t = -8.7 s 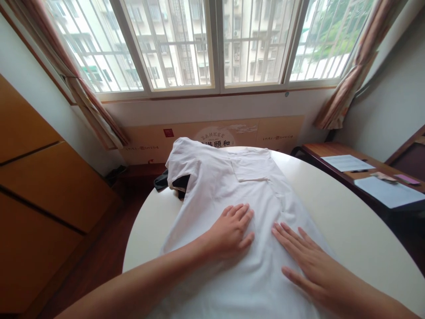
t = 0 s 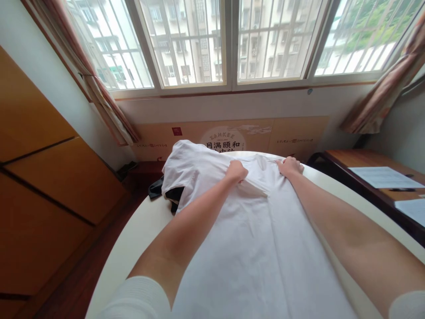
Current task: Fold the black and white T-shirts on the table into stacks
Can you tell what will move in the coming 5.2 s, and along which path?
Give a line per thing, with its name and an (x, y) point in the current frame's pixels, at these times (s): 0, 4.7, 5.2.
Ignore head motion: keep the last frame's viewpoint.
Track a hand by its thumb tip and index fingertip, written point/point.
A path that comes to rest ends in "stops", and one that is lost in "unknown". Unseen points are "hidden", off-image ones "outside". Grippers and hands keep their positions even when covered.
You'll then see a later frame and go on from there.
white T-shirt: (242, 226) (228, 229) (220, 234)
right hand: (276, 160)/(283, 162) (252, 210)/(263, 193) (250, 211)/(260, 195)

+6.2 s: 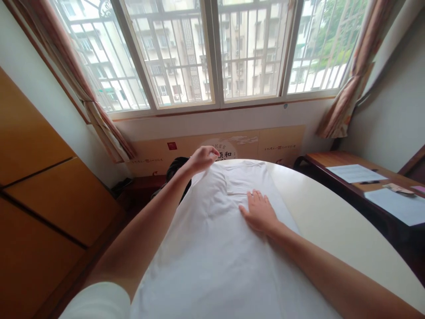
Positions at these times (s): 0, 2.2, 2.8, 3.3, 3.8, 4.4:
white T-shirt: (229, 232) (259, 221) (265, 223) stops
left hand: (216, 157)/(219, 158) (247, 204)/(237, 189) (259, 214)/(250, 196) (251, 206)/(236, 190) (259, 215)/(241, 197) (274, 232)/(264, 207)
right hand: (241, 206)/(249, 192) (260, 168)/(264, 166) (274, 161)/(278, 159) (255, 168)/(258, 160) (229, 171)/(231, 167) (257, 179)/(259, 173)

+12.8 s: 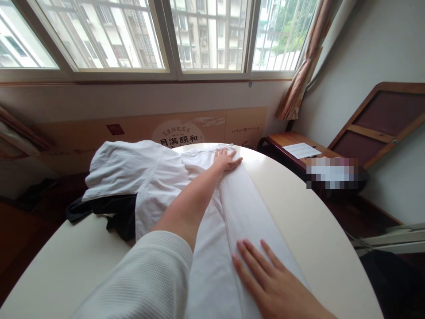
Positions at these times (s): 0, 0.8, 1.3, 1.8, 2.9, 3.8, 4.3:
white T-shirt: (214, 222) (207, 227) (206, 233) (206, 236) (214, 215) (211, 221) (216, 227)
left hand: (243, 158)/(235, 150) (203, 170)/(190, 163) (191, 182)/(189, 173) (190, 186)/(188, 184) (229, 157)/(229, 151) unknown

